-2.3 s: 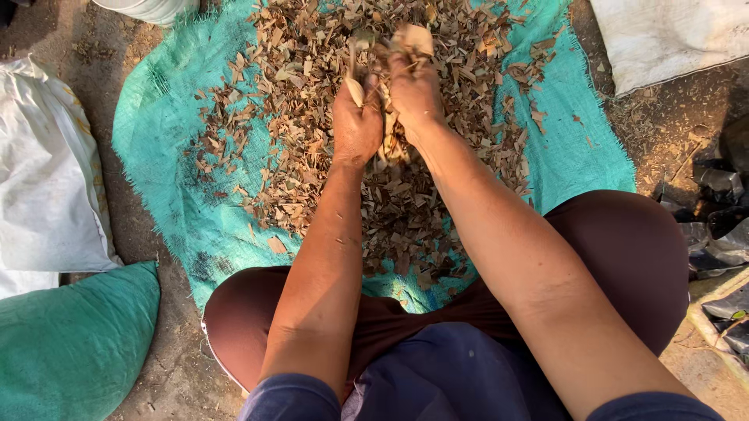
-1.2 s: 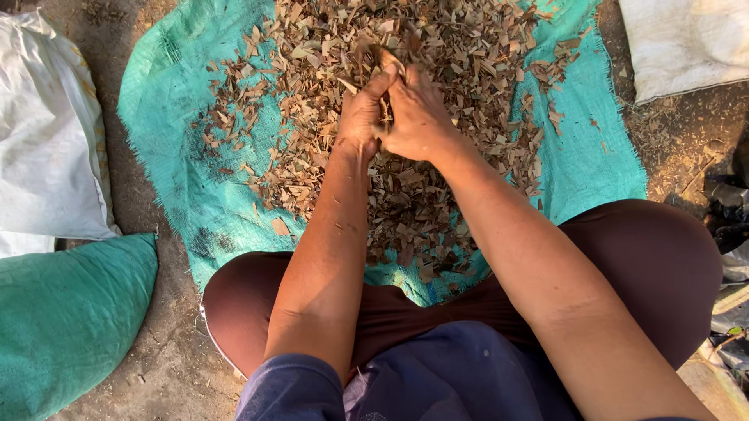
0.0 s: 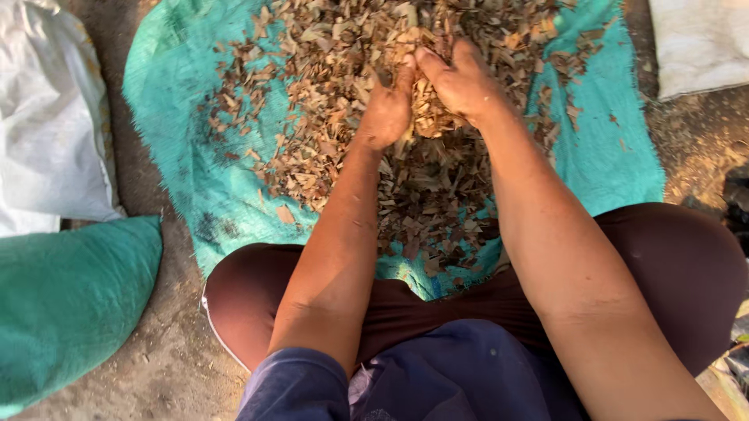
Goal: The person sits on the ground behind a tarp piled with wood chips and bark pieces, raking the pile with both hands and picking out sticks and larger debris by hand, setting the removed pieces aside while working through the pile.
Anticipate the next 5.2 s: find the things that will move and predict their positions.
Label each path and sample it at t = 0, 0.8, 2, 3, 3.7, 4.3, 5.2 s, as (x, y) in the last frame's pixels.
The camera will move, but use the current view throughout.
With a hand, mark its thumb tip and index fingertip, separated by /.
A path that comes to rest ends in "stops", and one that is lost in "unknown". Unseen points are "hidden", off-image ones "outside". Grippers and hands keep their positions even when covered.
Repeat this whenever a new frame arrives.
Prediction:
pile of wood chips and dried leaves: (404, 94) (400, 102) (400, 106) (390, 68) (396, 70) (405, 83) (403, 82)
left hand: (408, 55)/(399, 58) (394, 80)/(401, 82) (365, 102)/(330, 77) (394, 64)/(388, 72) (359, 3)/(349, 31) (388, 43)/(383, 37) (388, 45)/(385, 2)
right hand: (421, 51)/(441, 54) (422, 94)/(421, 94) (453, 85)/(481, 60) (403, 72)/(388, 80) (403, 32)/(382, 22) outside (405, 8)/outside

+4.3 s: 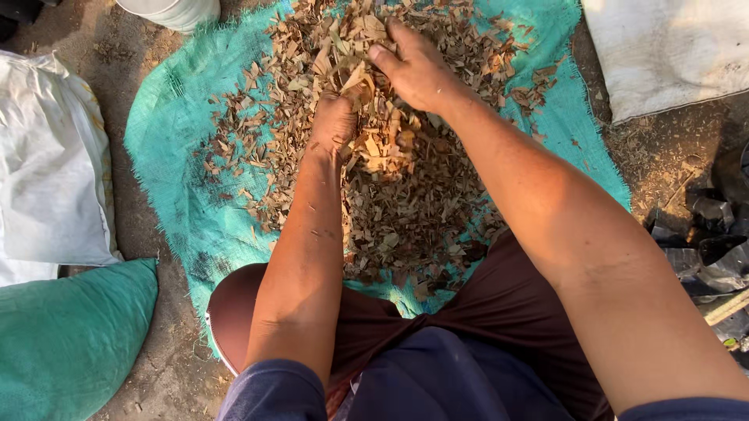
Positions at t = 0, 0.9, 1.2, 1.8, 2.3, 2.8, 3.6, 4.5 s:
pile of wood chips and dried leaves: (380, 123) (378, 122) (381, 126) (379, 121) (376, 124) (369, 127) (376, 138) (381, 142)
left hand: (363, 90)/(359, 85) (362, 92)/(357, 57) (373, 101)/(383, 88) (366, 86)/(372, 92) (365, 75)/(374, 73) (346, 90)/(355, 79) (375, 145)/(369, 136) (301, 127)/(291, 132)
right hand: (375, 49)/(389, 15) (373, 62)/(396, 29) (373, 50)/(375, 60) (375, 86)/(379, 102) (395, 43)/(415, 51) (356, 111)/(378, 50) (394, 123)/(420, 97) (457, 36)/(483, 35)

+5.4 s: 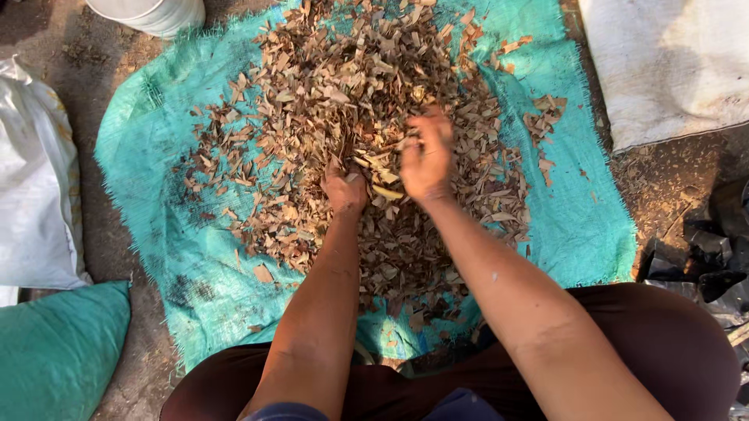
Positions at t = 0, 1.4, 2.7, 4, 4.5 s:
pile of wood chips and dried leaves: (374, 140) (365, 159) (366, 166) (383, 192) (380, 169)
left hand: (356, 166)/(334, 155) (367, 123)/(365, 120) (355, 141)/(344, 112) (318, 209)/(299, 223) (335, 200)/(332, 212)
right hand: (413, 144)/(409, 123) (379, 100)/(399, 74) (385, 108)/(385, 109) (452, 178)/(473, 172) (414, 191)/(438, 176)

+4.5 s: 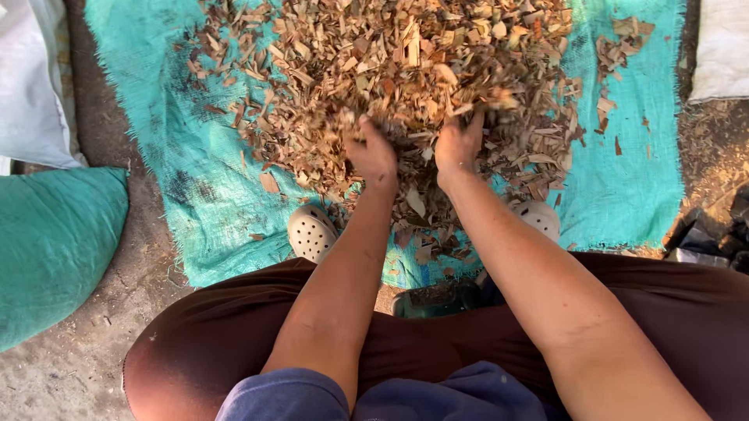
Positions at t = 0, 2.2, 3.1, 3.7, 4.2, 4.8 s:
pile of wood chips and dried leaves: (415, 82) (425, 75) (412, 64) (420, 53) (405, 45) (403, 58)
left hand: (358, 111)/(351, 128) outside (351, 66)/(344, 60) (391, 31)/(366, 32) (394, 25)/(384, 23) (430, 19)/(416, 10)
right hand: (450, 113)/(480, 101) (467, 176)/(470, 188) (482, 113)/(508, 103) (404, 55)/(400, 27) (420, 65)/(419, 32) (442, 1)/(457, 3)

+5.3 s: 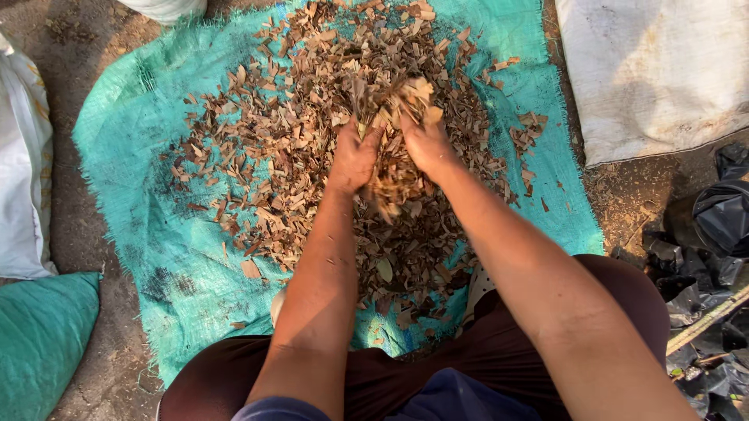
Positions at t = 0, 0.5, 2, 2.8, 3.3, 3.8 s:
left hand: (384, 127)/(383, 112) (380, 151)/(381, 150) (370, 117)/(373, 123) (378, 130)/(378, 125) (381, 142)/(364, 134) (387, 150)/(397, 141)
right hand: (399, 105)/(397, 115) (392, 108)/(391, 108) (392, 133)/(388, 127) (395, 105)/(404, 113) (406, 114)/(429, 105) (417, 100)/(408, 116)

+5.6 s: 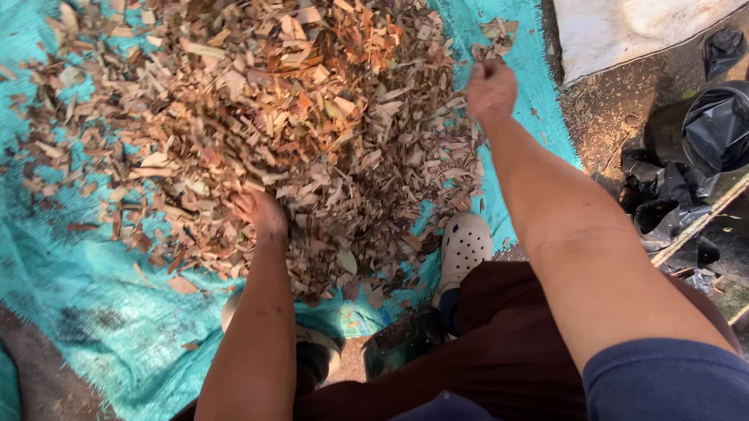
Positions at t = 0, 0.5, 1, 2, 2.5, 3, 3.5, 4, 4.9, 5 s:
pile of wood chips and dried leaves: (287, 123) (281, 138) (283, 120) (283, 117) (280, 125) (281, 115) (255, 105) (258, 115) (298, 110) (292, 111)
turquoise woven tarp: (252, 152) (261, 141) (270, 132) (255, 140) stops
left hand: (247, 177)/(233, 186) (252, 261)/(242, 243) (259, 197)/(245, 193) (241, 162)/(236, 156) (257, 158)/(216, 175) (269, 124)/(254, 122) (274, 86)/(286, 75) (262, 74)/(293, 81) (274, 102)/(282, 114) (273, 91)/(272, 91)
right hand: (476, 65)/(482, 64) (516, 89)/(532, 77) (569, 71)/(578, 66) (355, 106)/(350, 116) (413, 107)/(440, 105) (334, 94)/(346, 80) (292, 99)/(282, 59) (303, 110)/(301, 106) (293, 47)/(294, 57) (311, 37)/(314, 45)

